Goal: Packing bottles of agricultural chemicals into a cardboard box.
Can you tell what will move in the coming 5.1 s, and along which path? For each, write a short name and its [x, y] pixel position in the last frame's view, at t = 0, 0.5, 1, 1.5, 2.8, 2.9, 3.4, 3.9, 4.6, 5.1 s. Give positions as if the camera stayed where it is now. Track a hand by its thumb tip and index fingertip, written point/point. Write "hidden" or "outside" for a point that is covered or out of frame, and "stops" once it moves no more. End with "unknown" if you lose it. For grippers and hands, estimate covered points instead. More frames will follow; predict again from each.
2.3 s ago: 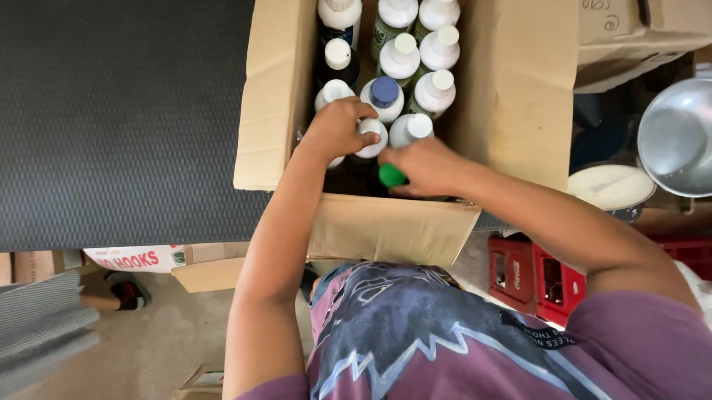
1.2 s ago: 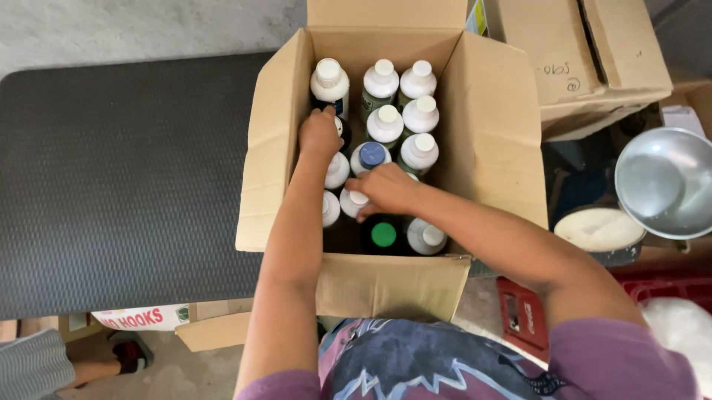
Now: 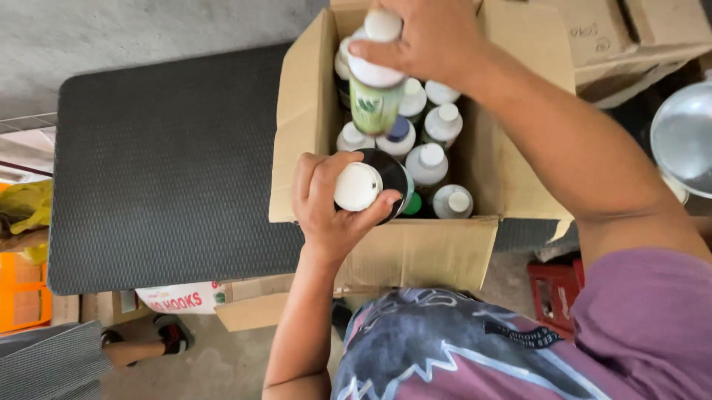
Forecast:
dark bottle with white cap: [370, 186] [408, 200] [418, 212] [398, 181] [382, 172] [385, 178] stops
white bottle with green label: [376, 78] [357, 69] [368, 119] [378, 121] [374, 108] stops
large white bottle with blue label: [345, 58] [345, 58] [345, 58] [345, 58] [345, 58] [345, 58] [345, 58] [345, 58] [359, 58] [366, 84]
white bottle with green label: [443, 124] [443, 124] [443, 124] [443, 124] [429, 127] [428, 127] [429, 124] [427, 132] [432, 132] [442, 140]
left hand: [401, 190]/[355, 158] [433, 204]/[406, 175] [449, 227]/[427, 194] [416, 185]/[393, 163] [384, 158]/[380, 149] [372, 139]/[371, 131] [362, 132]/[359, 127] [365, 141]/[361, 132] [370, 72]/[342, 41] [372, 95]/[343, 71]
right hand: [357, 54]/[382, 30] [333, 43]/[357, 19] [354, 115]/[372, 99] [375, 120]/[390, 98] [420, 129]/[421, 112] [420, 141]/[420, 128] [444, 155]/[445, 134] [435, 152]/[421, 114] [437, 155]/[425, 121] [432, 160]/[433, 122]

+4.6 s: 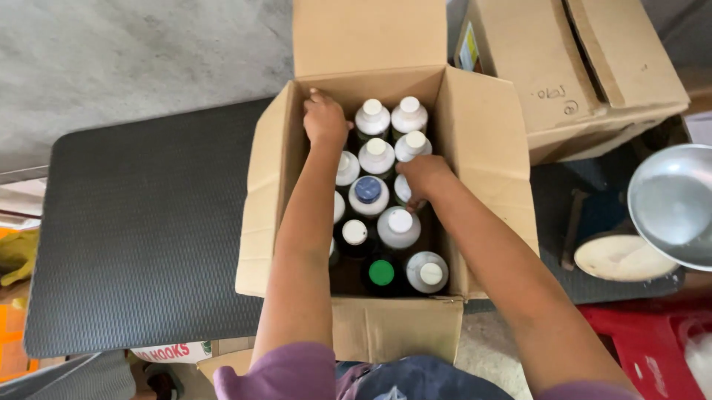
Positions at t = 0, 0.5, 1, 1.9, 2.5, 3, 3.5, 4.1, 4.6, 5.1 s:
large white bottle with blue label: [332, 120] [335, 150] [306, 307] [261, 356] [280, 279] [322, 294] [459, 190] [444, 181] [451, 186] [448, 200]
white bottle with green label: [408, 189] [417, 198] [419, 205] [377, 160] [354, 137] stops
left hand: [350, 124]/[321, 95] [350, 149]/[321, 125] [325, 191]/[280, 170] [362, 295]/[322, 270] [373, 287]/[341, 259] [365, 257]/[334, 233] [473, 177]/[454, 136] [449, 192]/[441, 157] [446, 189]/[441, 175] [424, 197]/[416, 186]
right hand: [414, 212]/[403, 175] [408, 218]/[411, 177] [407, 210]/[422, 179] unknown

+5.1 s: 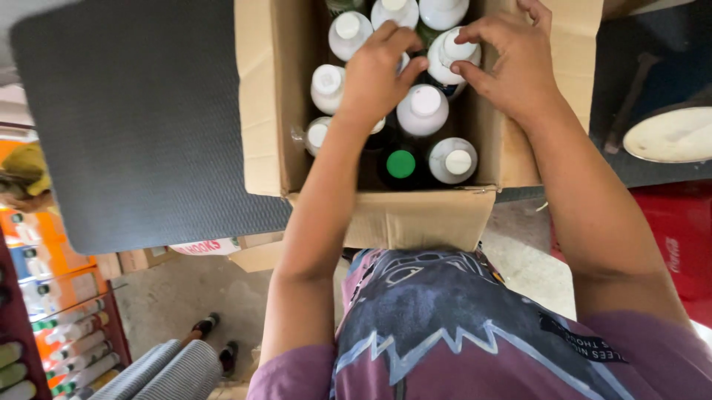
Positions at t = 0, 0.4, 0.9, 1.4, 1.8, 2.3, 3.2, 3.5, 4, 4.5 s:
large white bottle with blue label: [453, 58] [446, 70] [433, 63] stops
plastic-wrapped white bottle with green label: [320, 136] [334, 153] [342, 152] [369, 20] outside [347, 38] [305, 72] stops
white bottle with wide white cap: [330, 88] [330, 88] [330, 88] [330, 88] [332, 91] [324, 139] [309, 124] [307, 125] [302, 118] [301, 111]
greyish-white bottle with green label: [453, 160] [453, 160] [453, 160] [453, 160] [453, 160] [453, 160] [453, 160] [453, 160] [419, 160] [420, 132]
left hand: [423, 64]/[413, 50] [322, 162]/[322, 141] [351, 158]/[335, 123] [351, 18]/outside [331, 85]/[323, 44] [314, 148]/[320, 130] [303, 123]/[303, 110] [305, 132]/[298, 118] [301, 123]/[296, 111] [301, 117]/[295, 107]
right hand: [459, 70]/[466, 49] [444, 86]/[457, 69] [427, 109]/[432, 70] [340, 48]/outside outside [339, 52]/outside [334, 105]/[320, 93] [342, 58]/[325, 34] [430, 168]/[418, 145] [432, 129]/[416, 111]

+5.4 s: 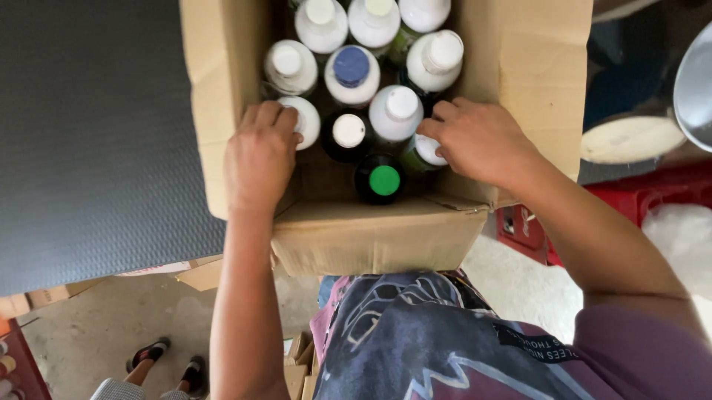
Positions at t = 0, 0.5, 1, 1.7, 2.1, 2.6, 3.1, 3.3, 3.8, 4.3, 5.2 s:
open cardboard box: [367, 94] [367, 94] [367, 94] [431, 57] [425, 50] [357, 126] [360, 131] [354, 146] [382, 101] [386, 86] [372, 73]
white bottle with wide white cap: [298, 122] [334, 221] [375, 287] stops
greyish-white bottle with green label: [428, 150] [467, 220] [604, 257] stops
left hand: [299, 139]/[294, 123] [304, 168]/[298, 155] [311, 216]/[283, 186] [435, 216]/[381, 199] [408, 213]/[355, 195] [331, 267]/[282, 258] [342, 276]/[289, 266] [350, 281]/[299, 270] [438, 264]/[393, 261] [456, 245]/[407, 249] [359, 296]/[336, 281]
right hand: [443, 155]/[426, 136] [454, 186]/[439, 166] [463, 203]/[469, 175] [529, 155]/[544, 125] [578, 186]/[636, 127] [571, 284]/[587, 199] [455, 235]/[463, 179] [454, 245]/[487, 175] [545, 139]/[532, 126] [568, 106]/[551, 94] [573, 107]/[555, 88]

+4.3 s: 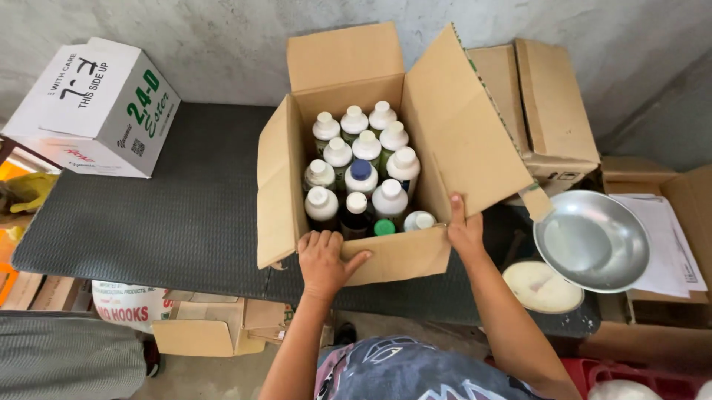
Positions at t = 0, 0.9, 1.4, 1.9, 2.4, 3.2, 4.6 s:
open cardboard box: [362, 172] [359, 169] [357, 169] [362, 180] [357, 178] [334, 184] [354, 184]
left hand: [369, 252]/[339, 246] [307, 282]/[296, 271] [287, 241]/[298, 246] [310, 246]/[300, 245] [287, 228]/[275, 222] [278, 234]/[267, 224] [317, 245]/[308, 236]
right hand: [454, 196]/[453, 193] [453, 195]/[453, 188] [459, 200]/[462, 192] [469, 212]/[473, 205] [420, 235]/[425, 217] [401, 248]/[411, 209] [447, 222]/[446, 202]

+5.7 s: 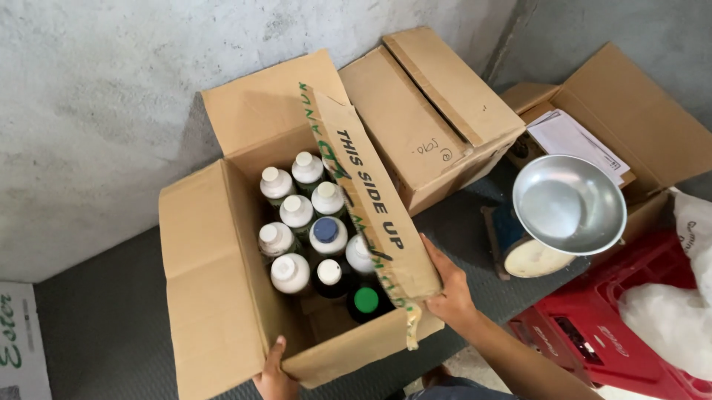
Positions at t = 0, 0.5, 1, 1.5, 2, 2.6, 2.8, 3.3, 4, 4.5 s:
open cardboard box: [317, 244] [321, 221] [325, 213] [340, 204] [352, 197] [348, 208] [349, 206] [341, 197] [339, 190] [332, 177]
left hand: [279, 340]/[274, 333] [291, 329]/[286, 327] [163, 367]/[171, 355] [248, 122]/[206, 108] [238, 101]/[246, 102] [289, 235]/[285, 215] [338, 293]/[319, 267] [311, 258]/[295, 247] [309, 250]/[308, 254] [289, 234]/[293, 247]
right hand: [417, 282]/[423, 234] [433, 241]/[431, 238] [446, 246]/[446, 237] [455, 237]/[453, 227] [458, 222]/[457, 214] [458, 219]/[453, 213] [461, 216]/[459, 206] [460, 206]/[454, 204] [463, 204]/[456, 198] [446, 198]/[443, 190]

